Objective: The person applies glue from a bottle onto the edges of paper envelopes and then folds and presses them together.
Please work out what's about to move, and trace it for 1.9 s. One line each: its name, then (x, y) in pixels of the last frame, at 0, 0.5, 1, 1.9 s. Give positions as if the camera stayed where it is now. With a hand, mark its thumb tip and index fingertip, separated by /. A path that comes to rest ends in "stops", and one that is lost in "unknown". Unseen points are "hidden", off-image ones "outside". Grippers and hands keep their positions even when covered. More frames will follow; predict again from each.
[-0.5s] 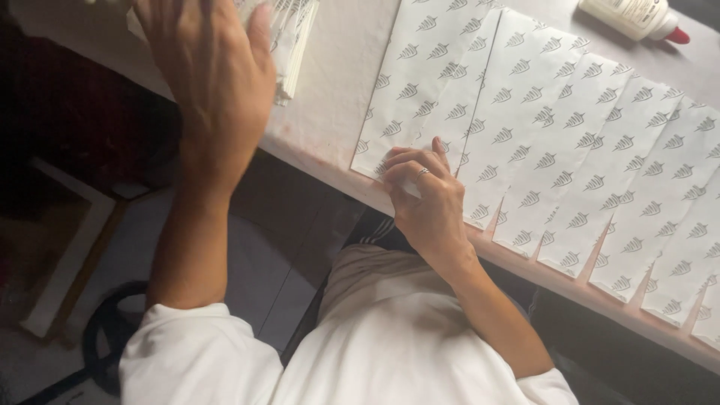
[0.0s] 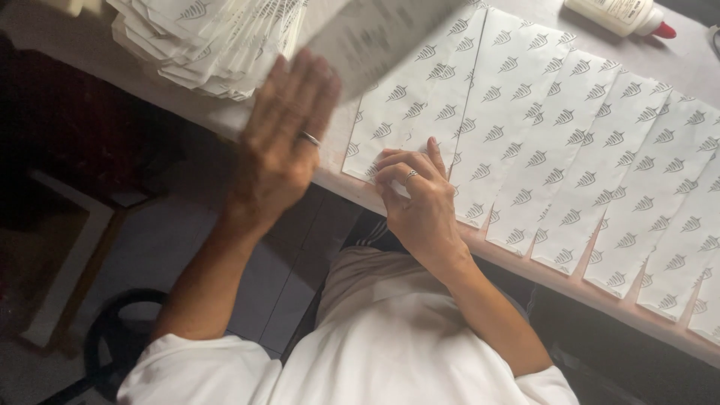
white paper envelope with leaf print: (377, 39) (336, 64) (330, 71) (332, 73)
left hand: (304, 104)/(326, 76) (329, 128)/(326, 97) (310, 158)/(308, 128) (308, 152)/(306, 146)
right hand: (381, 175)/(381, 187) (378, 185)/(373, 182) (379, 182)/(368, 175) (318, 158)/(320, 158)

